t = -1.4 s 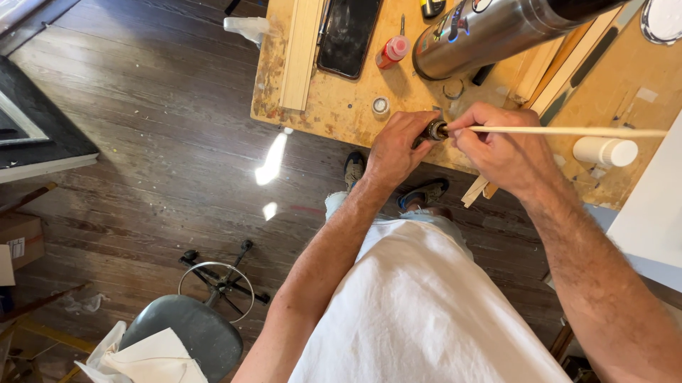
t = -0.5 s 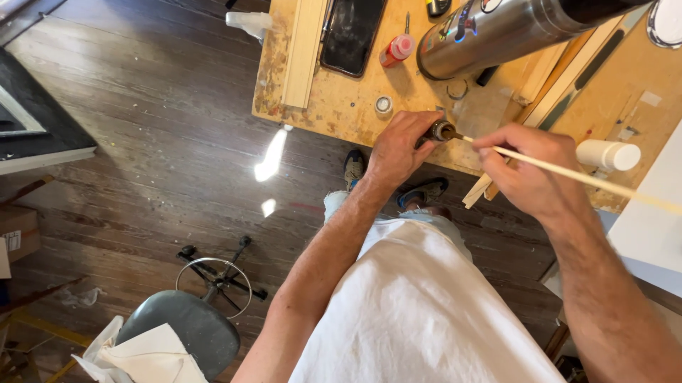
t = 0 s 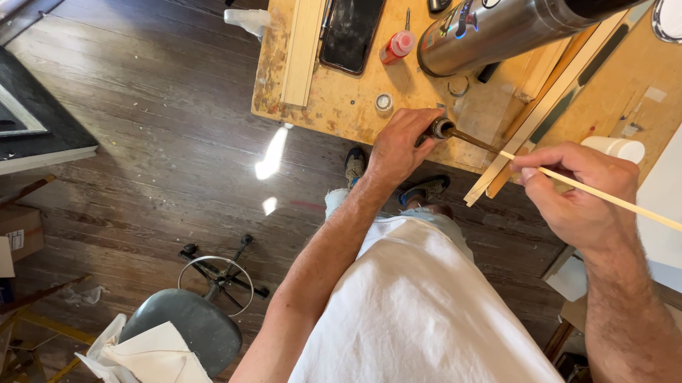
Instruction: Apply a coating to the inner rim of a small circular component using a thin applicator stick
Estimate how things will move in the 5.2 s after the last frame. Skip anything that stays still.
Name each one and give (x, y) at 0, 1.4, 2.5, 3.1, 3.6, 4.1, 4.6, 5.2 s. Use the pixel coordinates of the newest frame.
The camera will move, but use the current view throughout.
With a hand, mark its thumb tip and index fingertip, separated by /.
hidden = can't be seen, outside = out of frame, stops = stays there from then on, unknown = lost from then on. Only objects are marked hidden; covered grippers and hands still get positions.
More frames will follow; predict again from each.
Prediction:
small dark glass bottle: (439, 129) (438, 128) (438, 127) (559, 168) (677, 271) outside outside outside
long thin wooden stick: (559, 178) (535, 157) (547, 136) outside outside outside outside outside
left hand: (431, 139)/(441, 111) (431, 138)/(440, 110) (432, 137)/(441, 111) (557, 185)/(569, 149) (671, 284)/outside outside outside outside
right hand: (526, 165)/(519, 164) (462, 131)/(467, 135) (469, 121)/(462, 134) (670, 185)/(658, 186) outside outside outside outside

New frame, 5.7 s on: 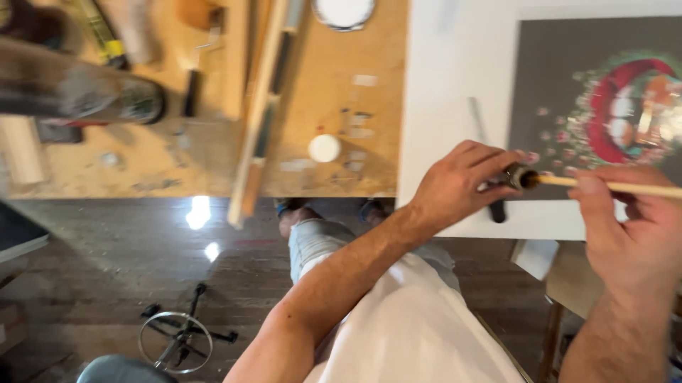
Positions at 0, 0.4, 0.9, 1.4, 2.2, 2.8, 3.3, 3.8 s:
small dark glass bottle: (516, 177) (242, 196) (171, 177) (172, 174) (173, 173) (168, 173) stops
long thin wooden stick: (605, 186) (292, 291) (157, 211) (146, 180) (157, 184) (161, 204) (137, 168) (144, 163)
left hand: (515, 186)/(518, 154) (244, 195)/(229, 174) (178, 183)/(160, 163) (181, 181)/(162, 161) (180, 181)/(164, 160) (175, 182)/(155, 159) stops
right hand: (586, 172)/(581, 175) (232, 233)/(225, 235) (119, 194)/(132, 197) (119, 177)/(131, 181) (126, 180)/(134, 181) (130, 195)/(134, 190) (107, 178)/(118, 179) (98, 176)/(120, 178)

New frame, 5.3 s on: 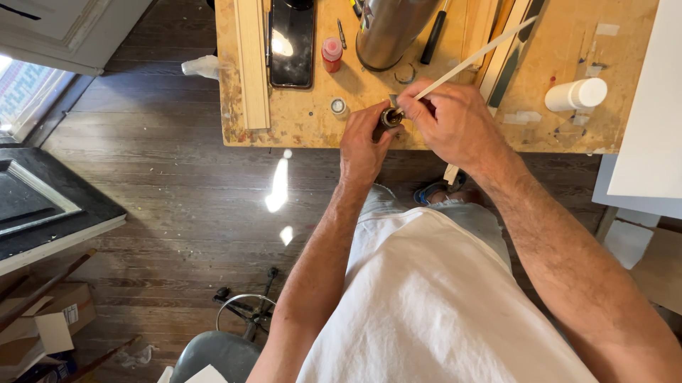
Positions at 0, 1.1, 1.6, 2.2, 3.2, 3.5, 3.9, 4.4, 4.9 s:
small dark glass bottle: (389, 119) (395, 120) (402, 112) (403, 112) (417, 122) (408, 124) (407, 123) (391, 118) (393, 120)
long thin wooden stick: (465, 65) (481, 114) (490, 121) (486, 119) (477, 130) (503, 143) (497, 138) (552, 129) (512, 124)
left hand: (403, 127)/(388, 102) (402, 129)/(396, 105) (413, 121)/(400, 89) (414, 120)/(402, 89) (429, 130)/(417, 99) (420, 131)/(409, 102) (422, 131)/(409, 101) (399, 128)/(391, 99) (396, 132)/(390, 101)
right hand: (402, 97)/(400, 102) (484, 113)/(472, 109) (494, 121)/(483, 114) (488, 119)/(480, 115) (485, 139)/(480, 125) (508, 148)/(509, 139) (498, 142)/(499, 136) (554, 125)/(540, 122) (458, 117)/(454, 114)

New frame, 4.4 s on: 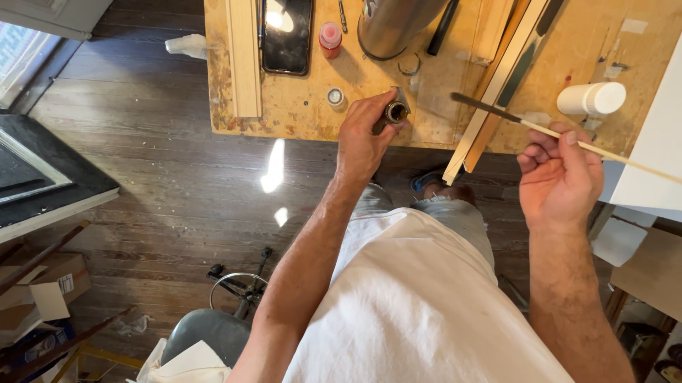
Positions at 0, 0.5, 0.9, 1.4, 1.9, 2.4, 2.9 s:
long thin wooden stick: (565, 138) (523, 139) (495, 52) (489, 81) (474, 72) hidden hidden
left hand: (401, 124)/(394, 92) (398, 127)/(393, 94) (400, 127)/(398, 94) (398, 127)/(394, 94) (368, 180)/(408, 161) (509, 266)/(506, 285) outside
right hand: (567, 134)/(553, 128) (465, 125)/(460, 120) (419, 98)/(415, 101) (419, 113)/(418, 97) (491, 201)/(487, 185) (541, 310)/(532, 295) outside

